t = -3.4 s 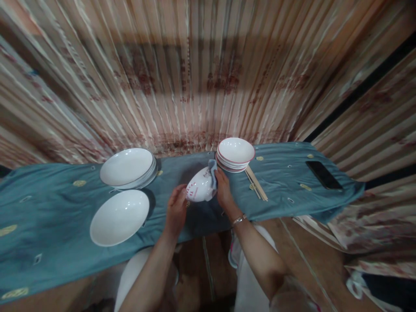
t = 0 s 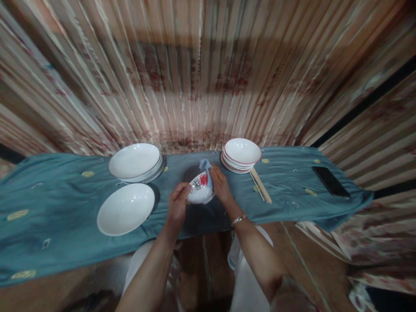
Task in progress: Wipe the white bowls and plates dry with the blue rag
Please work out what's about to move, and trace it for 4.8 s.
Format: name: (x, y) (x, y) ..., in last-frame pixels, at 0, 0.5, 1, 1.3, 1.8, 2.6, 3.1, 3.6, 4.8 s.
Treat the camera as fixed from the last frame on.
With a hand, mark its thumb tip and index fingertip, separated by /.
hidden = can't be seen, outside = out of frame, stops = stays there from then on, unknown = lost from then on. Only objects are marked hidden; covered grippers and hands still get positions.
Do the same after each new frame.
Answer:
white bowl with red flower pattern: (201, 188) (200, 186) (204, 186) (211, 186) (212, 187) (205, 196) (198, 199) (203, 194) (199, 199)
blue rag: (207, 172) (214, 172) (215, 165) (218, 164) (219, 165) (205, 177) (192, 183) hidden (195, 186)
left hand: (192, 185)/(192, 189) (189, 184)/(188, 188) (192, 185)/(196, 186) (198, 187)/(205, 187) (200, 188)/(199, 181) (199, 190)/(201, 190) (197, 190)/(200, 193) (194, 189)/(195, 194) (194, 190)/(196, 197)
right hand: (211, 168)/(203, 166) (214, 172)/(207, 174) (218, 168)/(213, 173) (223, 167)/(219, 171) (224, 167)/(217, 169) (205, 181)/(203, 171) (195, 188)/(193, 176) unknown

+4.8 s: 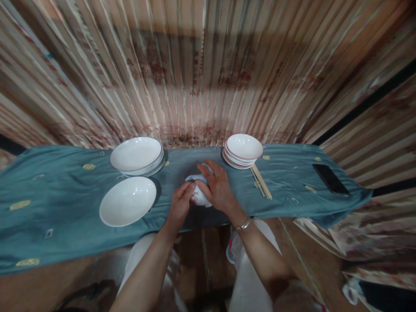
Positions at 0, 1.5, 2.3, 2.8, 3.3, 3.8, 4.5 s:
white bowl with red flower pattern: (200, 192) hidden (188, 179) (190, 174) (191, 175) (193, 176) (200, 180)
blue rag: (197, 179) (200, 174) (202, 187) (196, 188) (201, 175) (192, 175) (210, 174)
right hand: (197, 181)/(197, 167) (203, 183)/(196, 174) (198, 200)/(203, 184) (190, 210)/(187, 199) (198, 188)/(199, 176) (191, 193)/(188, 179) (215, 169)/(211, 160)

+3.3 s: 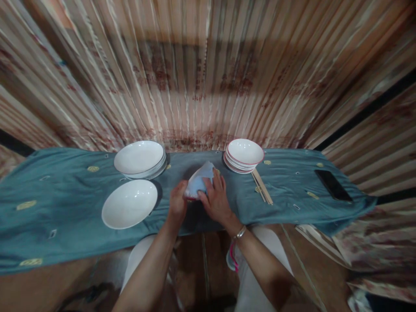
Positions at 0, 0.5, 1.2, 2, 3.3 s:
white bowl with red flower pattern: (192, 179) (194, 180) (201, 185) (197, 184) (202, 184)
blue rag: (202, 179) (193, 179) (211, 178) (203, 177) (215, 176)
right hand: (198, 192)/(200, 180) (192, 197)/(189, 183) (216, 173)/(213, 164) (206, 187)/(206, 169) (216, 175)/(212, 169)

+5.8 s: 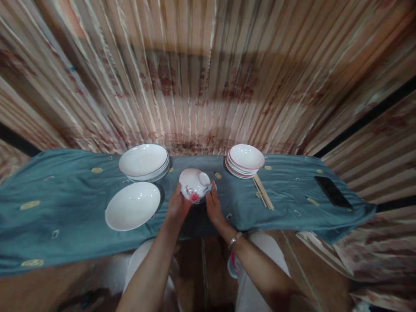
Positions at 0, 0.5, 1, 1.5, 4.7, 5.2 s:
blue rag: (209, 190) (200, 191) (201, 183) (204, 182) (208, 189) (211, 191)
right hand: (208, 190)/(211, 181) (195, 210)/(194, 191) (199, 195)/(193, 181) (200, 193)/(198, 176) (209, 198)/(206, 183) (216, 199)/(207, 189)

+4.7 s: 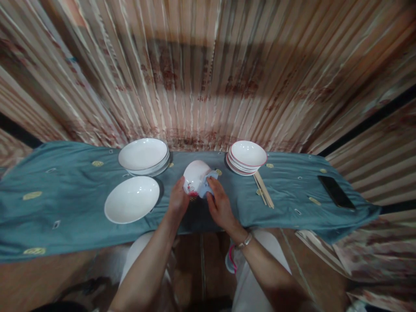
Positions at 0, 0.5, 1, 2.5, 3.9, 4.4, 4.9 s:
white bowl with red flower pattern: (196, 178) (197, 177) hidden (199, 179) (208, 183) (195, 181) (201, 184)
blue rag: (207, 185) (210, 187) (205, 189) (209, 184) (221, 188) (207, 185) (219, 187)
right hand: (208, 194)/(205, 179) (215, 195)/(206, 185) (212, 195)/(204, 181) (207, 194)/(207, 177) (218, 182)/(215, 181) (204, 192)/(207, 175) (215, 176)/(212, 177)

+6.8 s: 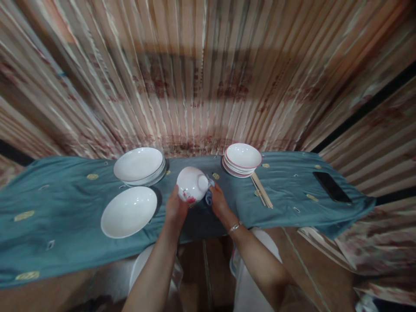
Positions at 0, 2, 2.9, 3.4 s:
blue rag: (210, 192) (193, 181) (210, 180) (196, 181)
right hand: (208, 184)/(206, 179) (195, 189)/(190, 173) (212, 176)/(206, 169) (198, 190)/(193, 175)

